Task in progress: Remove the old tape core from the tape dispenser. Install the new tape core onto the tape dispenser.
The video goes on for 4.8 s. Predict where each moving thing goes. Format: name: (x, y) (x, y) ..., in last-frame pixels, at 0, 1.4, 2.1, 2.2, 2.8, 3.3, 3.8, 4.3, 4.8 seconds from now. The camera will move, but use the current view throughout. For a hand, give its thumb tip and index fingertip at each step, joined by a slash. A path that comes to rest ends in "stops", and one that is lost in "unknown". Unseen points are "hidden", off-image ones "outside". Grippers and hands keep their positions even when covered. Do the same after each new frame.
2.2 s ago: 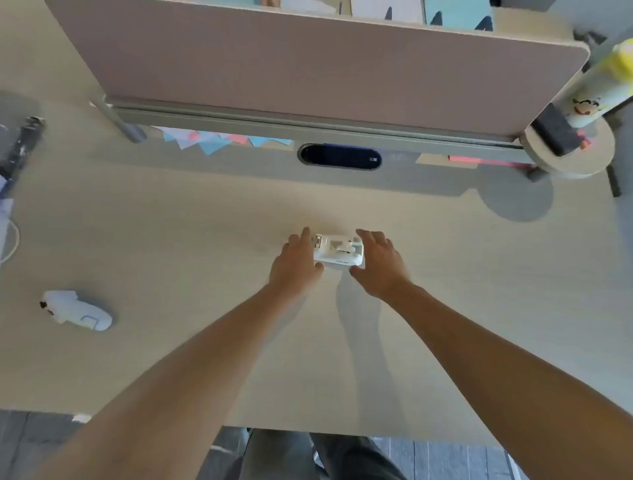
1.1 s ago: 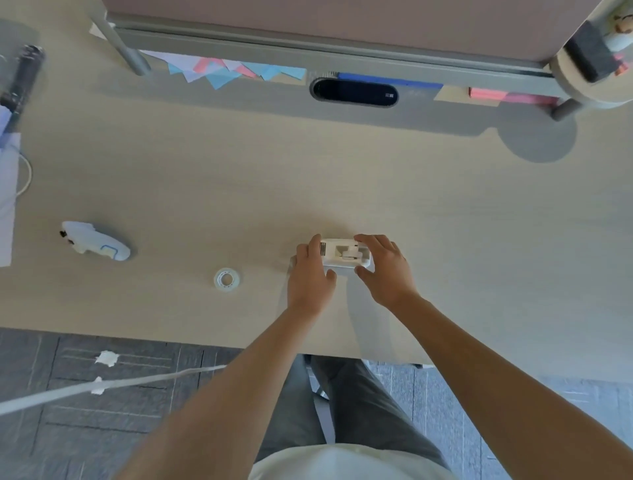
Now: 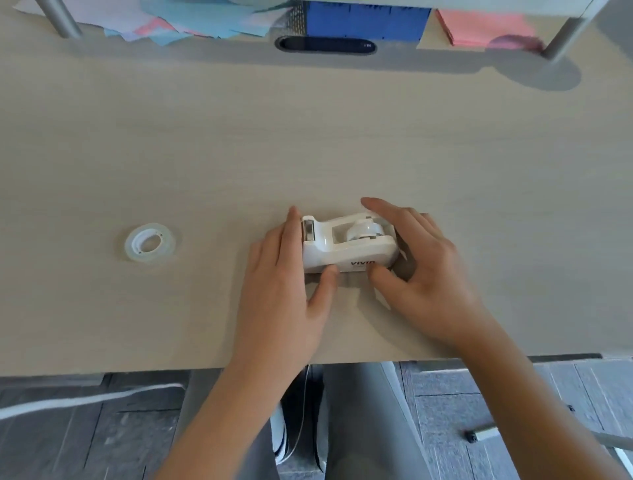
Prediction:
white tape dispenser: (348, 245) (327, 296) stops
empty white tape core ring: (364, 230) (370, 241) (301, 315) (291, 320) (252, 332) (179, 331) (163, 327) stops
small white plastic spindle: (364, 234) (368, 233) (309, 289) (300, 293) (273, 300) (219, 292) (221, 280) (223, 276) (230, 266)
clear tape roll: (149, 242) (149, 242) (149, 242) (149, 242) (149, 242) (149, 242) (157, 242) (155, 218) (211, 245)
left hand: (329, 266)/(290, 209) (332, 284)/(314, 242) (300, 300)/(301, 287) (286, 305)/(294, 291) (261, 300)/(259, 308) (181, 301)/(191, 296) (138, 272)/(139, 238) (131, 248)/(137, 240) (162, 268)/(184, 270)
right hand: (378, 269)/(366, 203) (387, 227)/(381, 221) (337, 302)/(318, 282) (326, 303)/(307, 283) (281, 319)/(276, 289) (225, 298)/(228, 290) (227, 281)/(221, 275) (228, 279)/(224, 272) (236, 284)/(232, 257)

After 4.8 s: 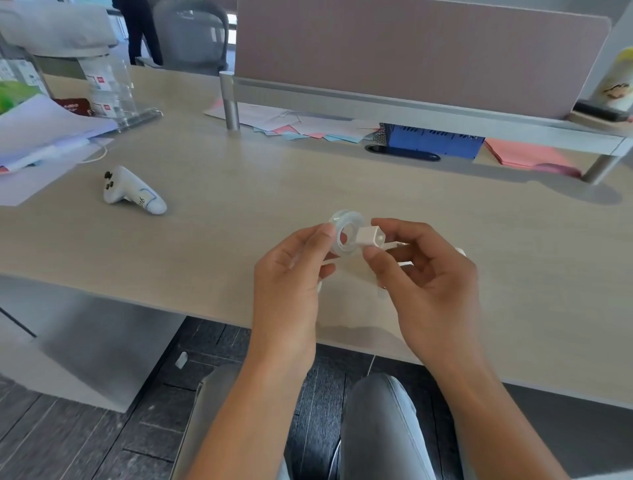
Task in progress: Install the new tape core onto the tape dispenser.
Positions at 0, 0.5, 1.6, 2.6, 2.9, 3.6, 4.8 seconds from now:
small white plastic spindle: (370, 237) (374, 240) (368, 248) (369, 258) (369, 262) (382, 265) (387, 272)
clear tape roll: (347, 232) (361, 236) (347, 250) (355, 256) (361, 258) (380, 264) (385, 272)
left hand: (328, 229)/(342, 232) (359, 257)/(359, 229) (345, 257)/(355, 250) (353, 270)/(360, 260) (352, 272)/(360, 261) (380, 278)/(382, 265) (384, 280)/(386, 271)
right hand: (370, 250)/(375, 228) (372, 254)/(377, 232) (368, 259)/(375, 232) (377, 272)/(374, 248) (377, 267)/(382, 245) (403, 275)/(392, 263) (404, 278)/(398, 265)

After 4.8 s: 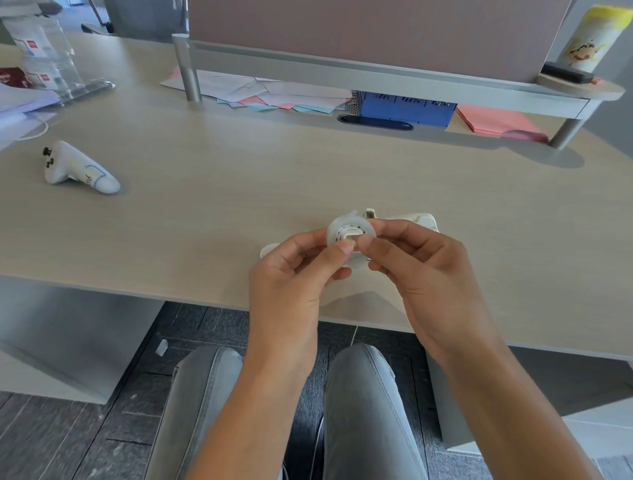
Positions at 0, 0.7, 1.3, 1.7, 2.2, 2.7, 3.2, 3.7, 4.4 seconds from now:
small white plastic spindle: (351, 238) (349, 237) (354, 237) (369, 239) (386, 239) (446, 247) (490, 267) (503, 278) (474, 275)
clear tape roll: (351, 239) (350, 238) (354, 238) (369, 240) (386, 240) (438, 246) (492, 266) (504, 278) (476, 274)
left hand: (349, 246)/(350, 237) (346, 245)/(344, 232) (350, 242)/(348, 233) (362, 251)/(363, 238) (381, 249)/(376, 237) (412, 258)/(437, 242) (471, 266)/(467, 249) (498, 283)/(488, 266) (454, 270)/(462, 263)
right hand: (368, 242)/(363, 230) (364, 242)/(358, 229) (371, 241)/(364, 226) (392, 245)/(374, 235) (409, 243)/(398, 229) (458, 254)/(454, 244) (500, 272)/(491, 258) (512, 283)/(501, 265) (484, 279)/(477, 264)

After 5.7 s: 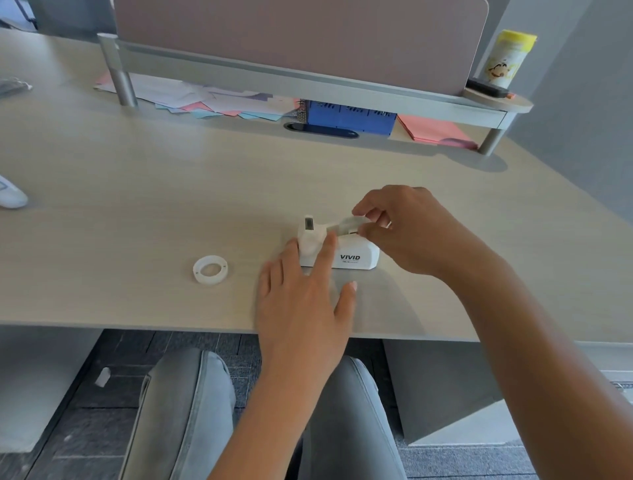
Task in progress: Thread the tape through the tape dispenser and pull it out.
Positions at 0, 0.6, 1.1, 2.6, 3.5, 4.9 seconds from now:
left hand: (350, 278)/(329, 228) (353, 273)/(329, 231) (349, 213)/(345, 223) (308, 203)/(313, 212) (257, 204)/(268, 210) (287, 243)/(290, 212)
right hand: (365, 220)/(354, 215) (369, 224)/(354, 221) (365, 235)/(355, 218) (360, 228)/(345, 220) (342, 224)/(337, 215) (348, 238)/(361, 211)

